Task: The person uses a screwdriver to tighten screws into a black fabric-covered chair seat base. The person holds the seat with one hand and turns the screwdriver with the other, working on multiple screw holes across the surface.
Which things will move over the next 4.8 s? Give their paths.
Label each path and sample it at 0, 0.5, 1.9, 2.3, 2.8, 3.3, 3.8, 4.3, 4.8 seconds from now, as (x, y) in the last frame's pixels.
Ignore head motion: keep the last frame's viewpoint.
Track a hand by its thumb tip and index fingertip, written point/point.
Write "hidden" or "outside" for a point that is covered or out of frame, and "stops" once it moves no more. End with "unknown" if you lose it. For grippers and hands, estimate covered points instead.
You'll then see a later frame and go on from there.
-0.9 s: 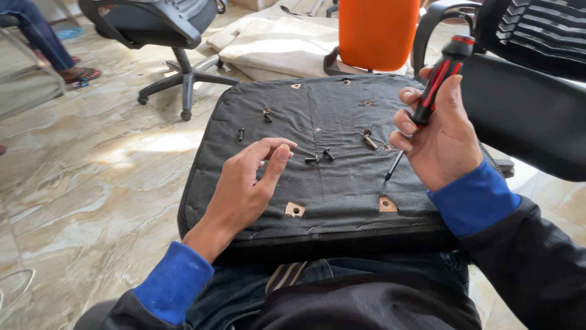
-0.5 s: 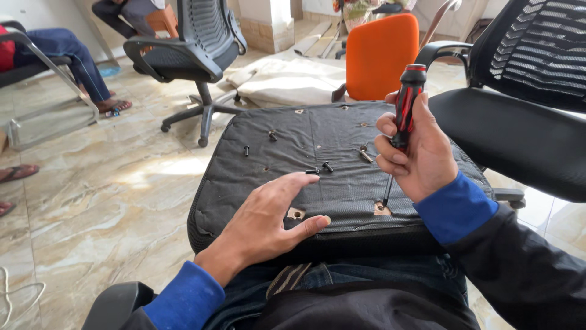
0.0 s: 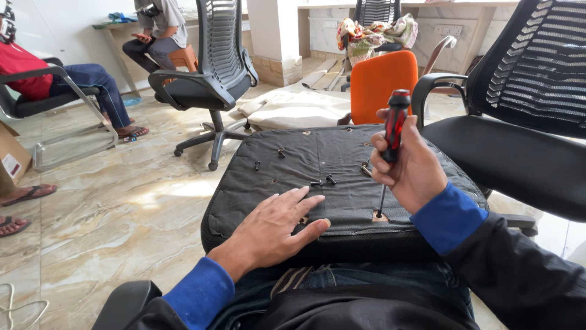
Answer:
red and black screwdriver: (392, 142) (387, 138) (368, 85) (361, 85) (354, 78) (351, 79) (352, 79) (354, 85) (348, 88)
black fabric-covered chair seat base: (330, 183) (332, 180) (352, 189) (342, 190) (337, 180) stops
left hand: (325, 228)/(318, 197) (329, 255)/(317, 197) (316, 147)/(307, 135) (320, 140)/(308, 130) (322, 135)/(308, 125) (324, 133)/(311, 124) (322, 132)/(311, 125) (321, 133)/(310, 131) (317, 130)/(309, 132)
right hand: (415, 115)/(379, 116) (406, 114)/(376, 115) (367, 81)/(375, 57) (356, 88)/(363, 56) (350, 78)/(361, 52) (347, 81)/(357, 54) (351, 71)/(357, 57) (372, 64)/(352, 82) (364, 67)/(348, 81)

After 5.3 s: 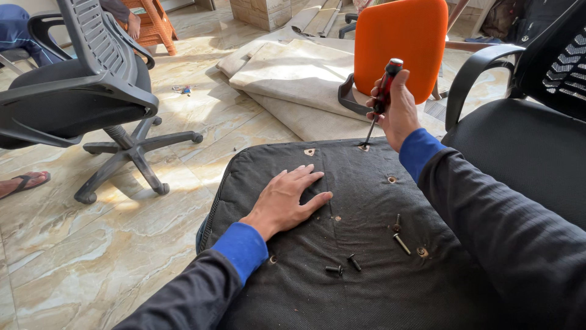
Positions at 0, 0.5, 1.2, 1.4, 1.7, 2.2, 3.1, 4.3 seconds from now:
red and black screwdriver: (383, 96) (377, 100) (381, 95) (383, 96) (383, 96) (433, 81) (503, 62) (553, 70)
black fabric-covered chair seat base: (366, 243) (369, 243) (374, 240) (372, 241) (373, 242) (404, 237) (441, 228) (461, 212)
left hand: (329, 197)/(319, 173) (328, 194)/(320, 177) (332, 192)/(324, 176) (330, 191)/(323, 176) (334, 189)/(327, 172) (366, 180)/(359, 162) (404, 168)/(395, 150) (435, 152)/(430, 136)
right hand: (410, 72)/(381, 88) (403, 69)/(372, 91) (396, 80)/(373, 88) (398, 80)/(381, 90) (407, 75)/(378, 87) (466, 60)/(429, 80) (539, 46)/(489, 56) (581, 52)/(551, 52)

